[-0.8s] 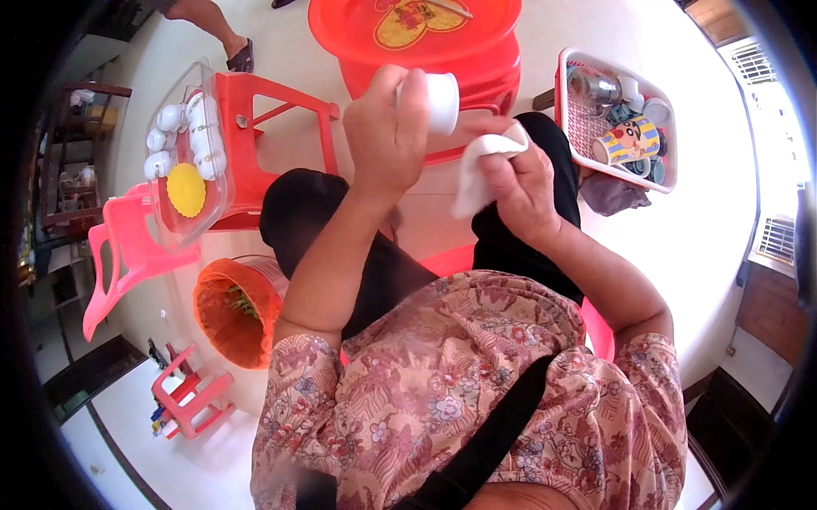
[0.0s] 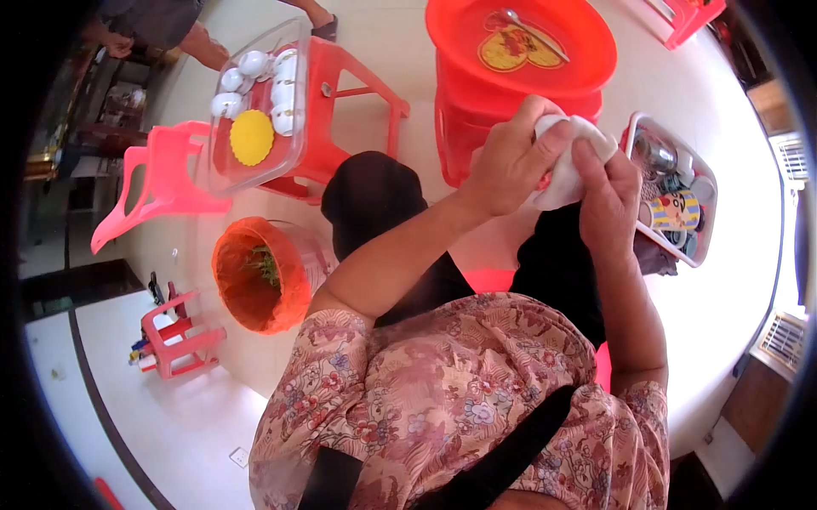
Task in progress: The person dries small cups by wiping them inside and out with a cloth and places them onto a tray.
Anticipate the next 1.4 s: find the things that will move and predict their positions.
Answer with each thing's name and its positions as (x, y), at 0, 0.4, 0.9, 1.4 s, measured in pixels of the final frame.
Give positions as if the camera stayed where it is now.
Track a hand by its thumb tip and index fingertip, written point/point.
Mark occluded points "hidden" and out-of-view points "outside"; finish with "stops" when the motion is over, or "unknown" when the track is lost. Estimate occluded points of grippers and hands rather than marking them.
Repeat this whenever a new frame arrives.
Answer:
small white cup: (550, 133) (435, 56) (226, 143) (270, 145)
white cloth: (573, 163) (560, 187) (546, 211) (554, 222)
left hand: (567, 125)/(559, 123) (401, 47)/(438, 45) (235, 139)/(217, 132) (279, 149)/(263, 132)
right hand: (580, 144)/(567, 130) (561, 177)/(560, 171) (549, 194)/(542, 194) (559, 200)/(551, 200)

